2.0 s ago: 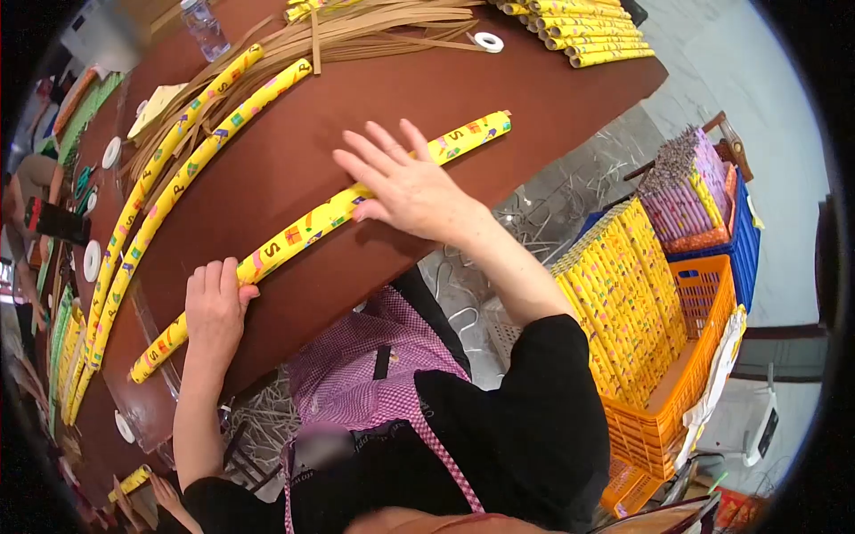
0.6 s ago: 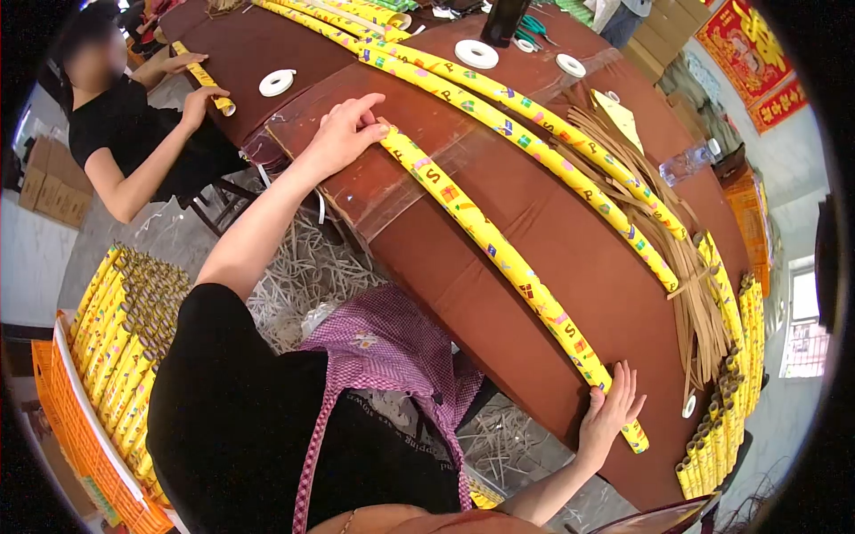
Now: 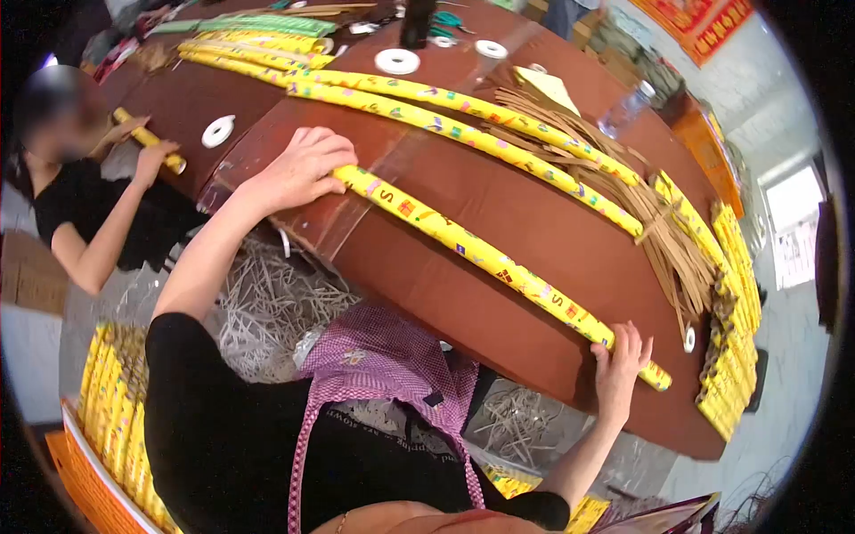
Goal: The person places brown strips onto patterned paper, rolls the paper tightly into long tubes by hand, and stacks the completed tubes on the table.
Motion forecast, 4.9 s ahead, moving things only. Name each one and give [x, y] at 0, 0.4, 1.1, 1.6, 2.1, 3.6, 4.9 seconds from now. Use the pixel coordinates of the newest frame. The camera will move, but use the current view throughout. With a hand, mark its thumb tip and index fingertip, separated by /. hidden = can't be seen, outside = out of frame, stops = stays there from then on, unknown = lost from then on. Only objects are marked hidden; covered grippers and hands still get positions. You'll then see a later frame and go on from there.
yellow patterned paper tube: [501, 267] [573, 310] [593, 354] [685, 399] [724, 411] [726, 414] hidden
left hand: [337, 190]/[351, 164] [379, 233]/[402, 210] [386, 315]/[411, 295] [607, 363]/[637, 348] [691, 379]/[698, 371] [703, 387]/[707, 383] [646, 411]/[644, 401]
right hand: [597, 344]/[616, 328] [627, 350]/[645, 334] [604, 353]/[597, 340] [692, 389]/[689, 382] [723, 403]/[721, 399] [701, 411]/[704, 414] [699, 417]/[704, 416]

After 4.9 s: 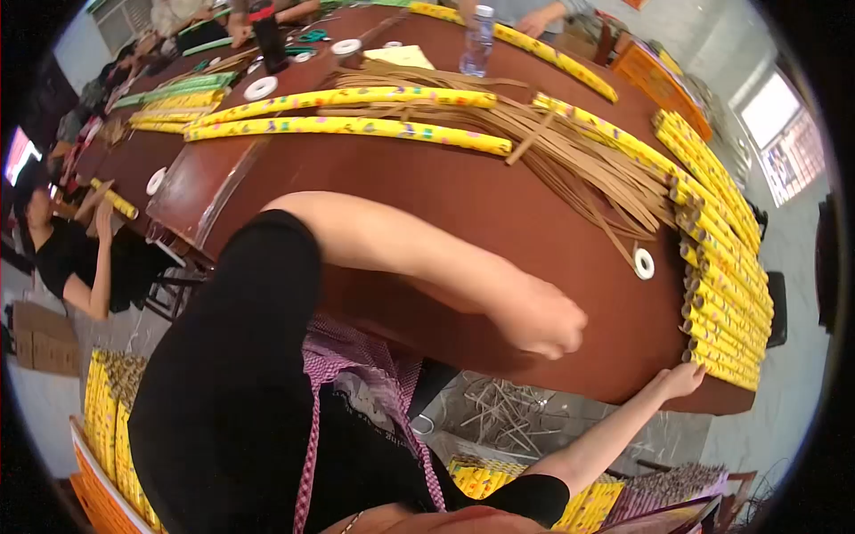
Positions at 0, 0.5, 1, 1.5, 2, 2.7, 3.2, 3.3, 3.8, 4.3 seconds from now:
pair of yellow patterned paper tubes: [347, 113] [347, 113] [343, 120] [329, 133] [308, 126] [346, 118] [281, 117] [256, 108] [324, 64] [604, 167]
brown paper strip: hidden hidden hidden hidden hidden hidden hidden [473, 134] [501, 173] [501, 173]
left hand: [550, 359]/[549, 346] [235, 407]/[254, 410] [250, 148]/[268, 90] [239, 152]/[252, 121] [192, 181]/[202, 152] [202, 202]/[230, 189] [168, 208]/[194, 190] [162, 195]/[188, 176] [216, 151]/[246, 130] [482, 201]/[536, 150]
right hand: [696, 362]/[705, 360] [694, 314]/[705, 310] [457, 196]/[455, 168] [423, 233]/[426, 207] [312, 220]/[315, 199] [447, 132]/[514, 113] [437, 101]/[438, 93] [434, 128]/[436, 118] [249, 103]/[268, 80] [660, 151]/[651, 147]

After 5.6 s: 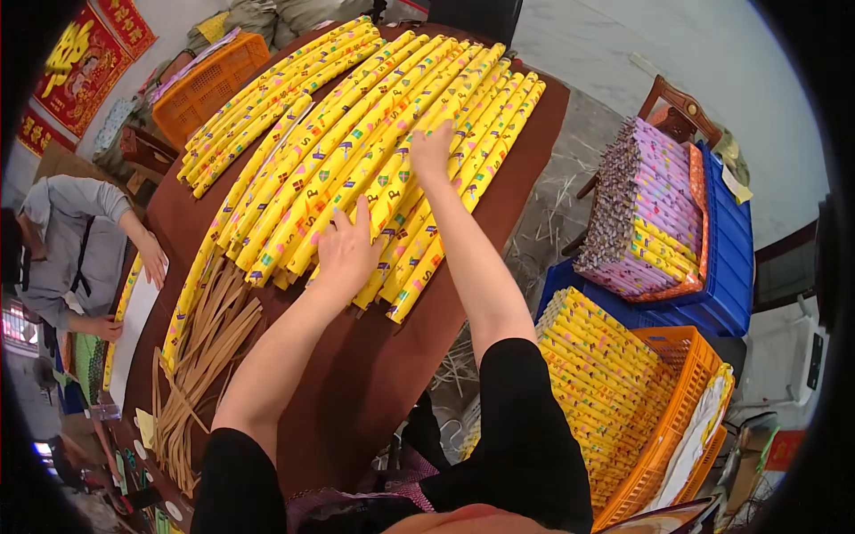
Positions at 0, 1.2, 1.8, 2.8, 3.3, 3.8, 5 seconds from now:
pair of yellow patterned paper tubes: [405, 167] [401, 201] [386, 222] hidden hidden hidden hidden
left hand: [379, 243]/[358, 198] [356, 303]/[339, 265] [353, 358]/[351, 331] [357, 446]/[357, 425] [295, 469]/[294, 459] outside outside
right hand: [413, 127]/[443, 117] [442, 157]/[459, 140] [476, 206]/[483, 188] [508, 431]/[514, 425] [477, 438]/[489, 433] [432, 468]/[433, 458] outside/[220, 532]

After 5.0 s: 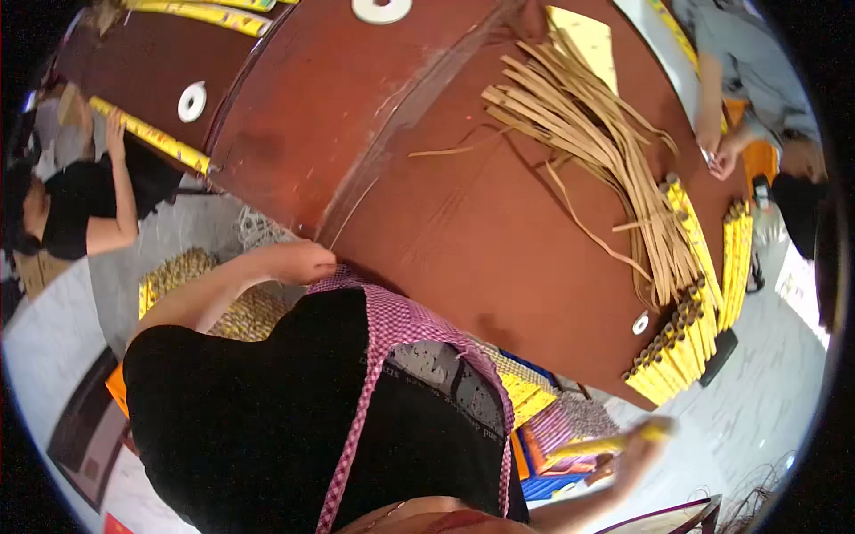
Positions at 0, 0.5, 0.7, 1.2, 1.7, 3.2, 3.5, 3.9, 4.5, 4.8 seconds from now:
yellow patterned paper tube with loose white flap: [594, 445] [581, 373] [575, 300] [513, 263] [527, 264] [527, 312] [526, 311] [539, 299] [542, 307] [543, 306]
left hand: [326, 274]/[328, 274] [468, 229]/[482, 225] [456, 170]/[472, 167] [393, 172]/[389, 170] [420, 231]/[428, 222] [393, 222]/[414, 217] [395, 225]/[416, 222] [413, 224]/[433, 222] [411, 230]/[426, 226] [409, 227]/[423, 226]
right hand: [634, 431]/[640, 423] [699, 532]/[706, 514] [669, 443]/[668, 433] [615, 354]/[615, 345] [615, 357]/[616, 347] [593, 355]/[595, 352] [600, 360]/[601, 353] [612, 351]/[611, 348] [617, 347]/[614, 340] [637, 321]/[645, 322]

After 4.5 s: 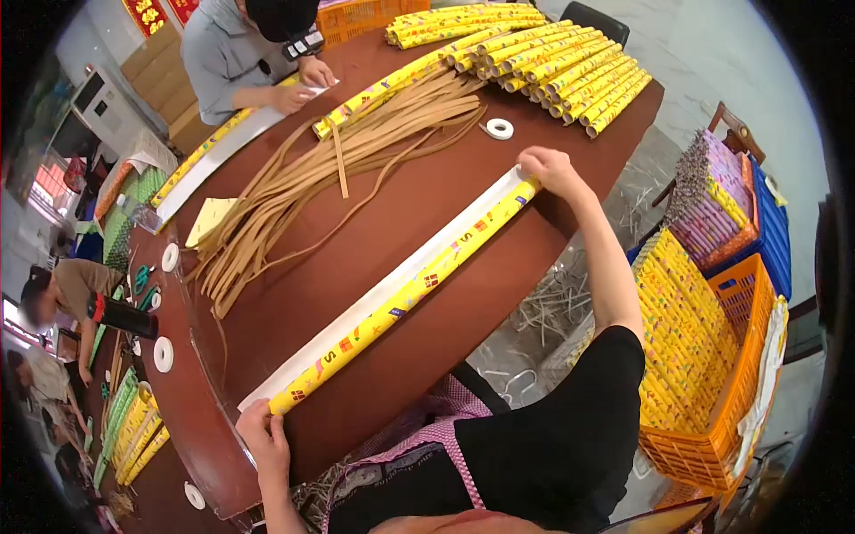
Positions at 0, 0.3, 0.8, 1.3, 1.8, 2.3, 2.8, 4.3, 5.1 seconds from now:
yellow patterned paper tube with loose white flap: [407, 296] [408, 295] [345, 344] [314, 378] stops
small white tape roll: [498, 128] [495, 128] [330, 212] [248, 384] [241, 395] [236, 393] [248, 409] [288, 371] [286, 375]
left hand: [275, 418]/[267, 405] [276, 418]/[266, 407] [283, 415]/[270, 409] [286, 420]/[273, 412] [231, 404]/[235, 396] [219, 401]/[225, 398] [238, 423]/[240, 422] [255, 422]/[251, 422] [251, 421]/[250, 420]
right hand: [521, 164]/[519, 169] [495, 139]/[497, 127] [335, 202]/[331, 206] [243, 373]/[245, 381] [252, 395]/[256, 396] [253, 400]/[249, 392] [258, 411]/[258, 402] [293, 378]/[276, 376] [295, 372]/[283, 378]

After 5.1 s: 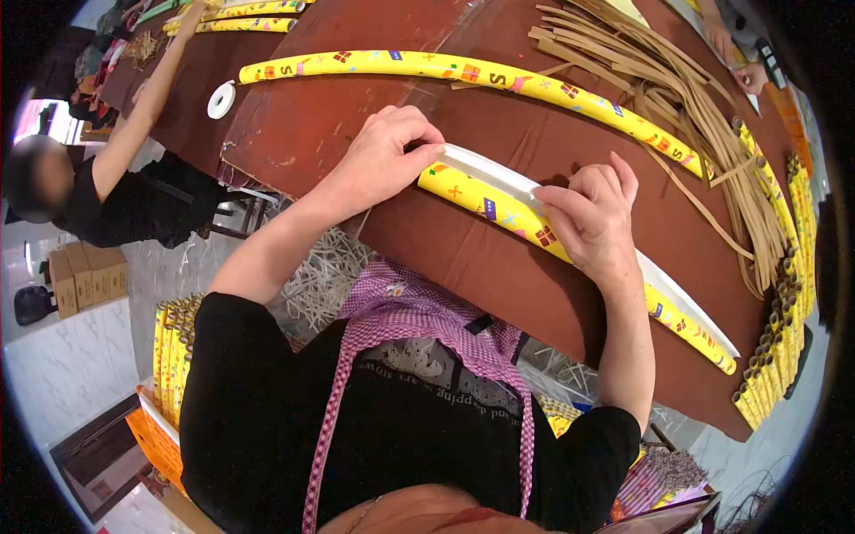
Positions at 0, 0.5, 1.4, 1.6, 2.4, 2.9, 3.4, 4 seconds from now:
left hand: [436, 150]/[431, 146] [435, 144]/[432, 139] [437, 143]/[423, 140] [433, 143]/[421, 141] [433, 141]/[420, 142] [433, 140]/[419, 138] [431, 143]/[415, 141] [430, 145]/[410, 138]

